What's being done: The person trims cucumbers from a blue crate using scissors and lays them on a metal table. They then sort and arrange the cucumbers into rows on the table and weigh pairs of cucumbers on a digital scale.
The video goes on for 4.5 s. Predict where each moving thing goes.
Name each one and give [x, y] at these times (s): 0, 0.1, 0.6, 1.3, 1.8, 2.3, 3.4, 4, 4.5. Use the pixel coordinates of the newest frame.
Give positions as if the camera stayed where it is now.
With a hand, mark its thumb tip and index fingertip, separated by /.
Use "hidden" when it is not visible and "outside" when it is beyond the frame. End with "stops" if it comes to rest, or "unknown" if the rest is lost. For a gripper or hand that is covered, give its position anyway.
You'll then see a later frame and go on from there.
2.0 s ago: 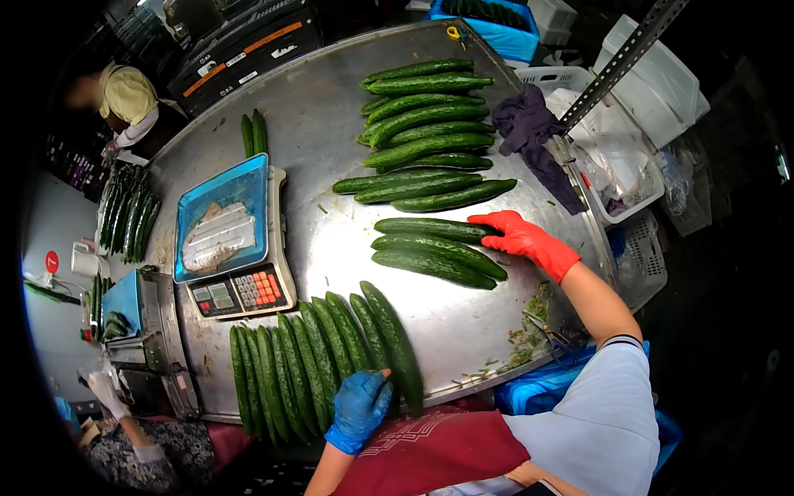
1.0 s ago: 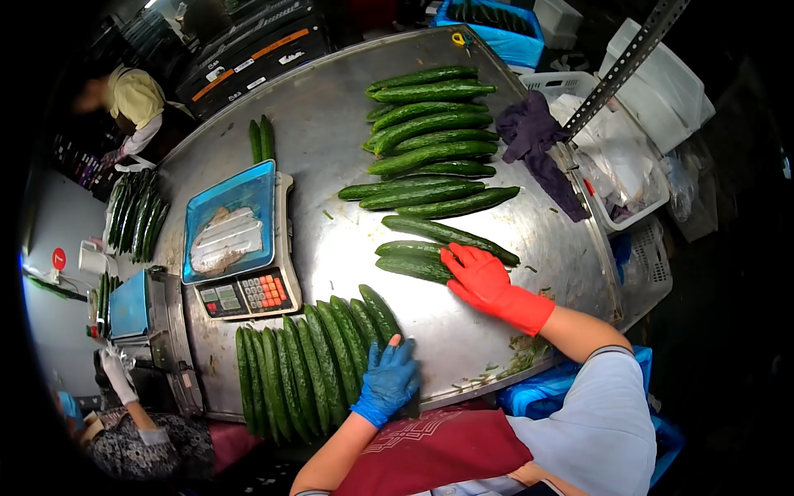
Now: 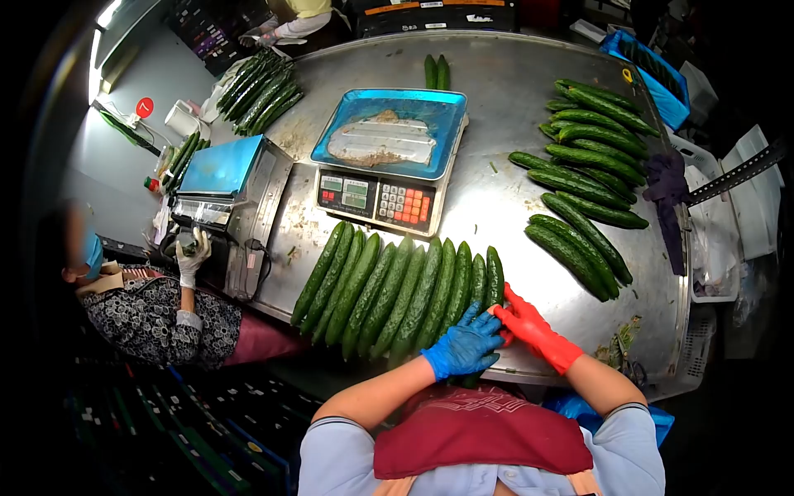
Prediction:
row of green cucumbers: [385, 295] [385, 295] [387, 293] [378, 295] [380, 293] [385, 296] [376, 293] [341, 282] [347, 277]
digital scale with blue tray: [388, 156] [388, 156] [388, 156] [388, 156] [388, 156] [388, 156] [388, 156] [388, 156] [400, 139]
pair of green cucumbers: [485, 304] [480, 303] [464, 319] [464, 318] [464, 320] [463, 321] [463, 318] [420, 301] [422, 292]
left hand: [497, 357]/[500, 340] [488, 358]/[492, 341] [325, 258]/[306, 241] [331, 265]/[315, 248] [327, 264]/[312, 246] [371, 245]/[363, 237] [322, 269]/[306, 262] [304, 251]/[291, 248] [317, 174]/[339, 180]
right hand: [496, 309]/[506, 286] [488, 310]/[501, 286] [475, 317]/[497, 278] [473, 315]/[494, 277] [472, 315]/[496, 277] [471, 316]/[494, 277] [469, 315]/[493, 274] [434, 289]/[446, 259] [449, 193]/[448, 187]

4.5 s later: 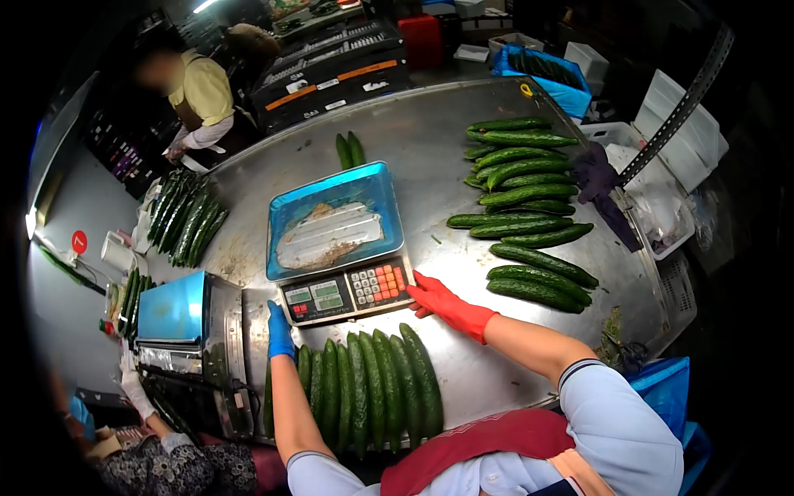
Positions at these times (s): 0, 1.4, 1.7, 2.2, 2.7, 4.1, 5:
digital scale with blue tray: [340, 243] [368, 242] stops
long dark green cucumber: [546, 262] [543, 295] [547, 291] [497, 327] [491, 339] [491, 338] [504, 338]
green cucumber: [541, 279] [527, 307] [532, 305] [525, 306] [527, 307] [526, 304] hidden
green cucumber: [535, 294] [513, 318] stops
curved green cucumber: [548, 238] [548, 238] [548, 238] [548, 238] [540, 239] [532, 279] [548, 310]
left hand: [270, 299]/[292, 297] [514, 329]/[512, 326] [507, 331]/[503, 324] [503, 329]/[503, 325] [496, 343]/[497, 339] [496, 344]/[499, 340] [483, 370]/[477, 352]
right hand: [408, 286]/[403, 278] [559, 301]/[546, 298] [569, 302]/[552, 295] [534, 318]/[534, 289] [568, 242]/[576, 220] [533, 316]/[533, 280] [552, 322]/[544, 286]

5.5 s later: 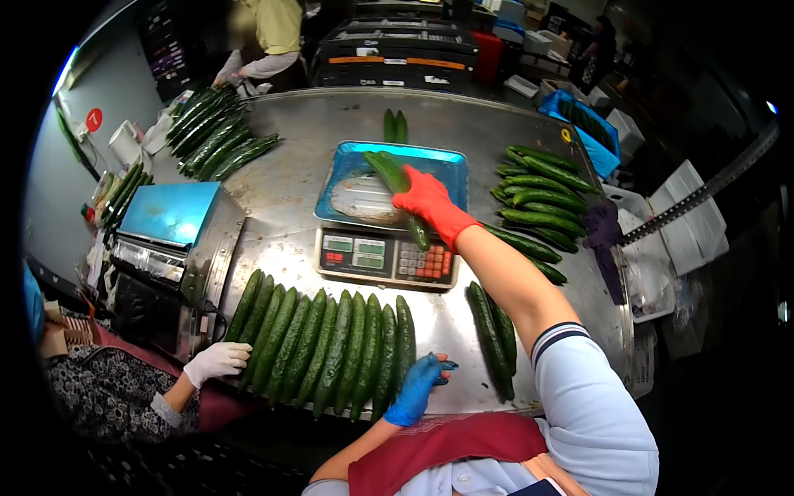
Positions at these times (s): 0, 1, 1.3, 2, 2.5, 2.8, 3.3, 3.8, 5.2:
green cucumber: hidden [427, 193] [414, 177] [310, 209] [274, 241] [272, 241] [277, 254] stops
curved green cucumber: [401, 193] [409, 201] [394, 182] [295, 212] [254, 239] [254, 240] [262, 253] stops
straight green cucumber: [536, 264] [536, 264] [536, 264] [536, 264] [536, 264] [536, 264] [513, 253] [509, 264] [510, 262]
pair of green cucumbers: [396, 358] [396, 358] [396, 358] [396, 358] [396, 358] [396, 358] [396, 358] [395, 358] [392, 190]
left hand: [438, 364]/[446, 358] [392, 190]/[388, 193] [451, 193]/[410, 161] [323, 246]/[298, 206] [275, 265]/[263, 232] [272, 256]/[258, 227] [259, 295]/[250, 274] [408, 413]/[382, 387] [417, 210]/[394, 178]
right hand: [397, 204]/[409, 166] [521, 312]/[510, 303] [534, 325]/[523, 317] [513, 326]/[501, 320] [513, 336]/[505, 327] [532, 329]/[525, 324] [543, 262]/[540, 249] [529, 284]/[531, 263] [528, 284]/[534, 263]

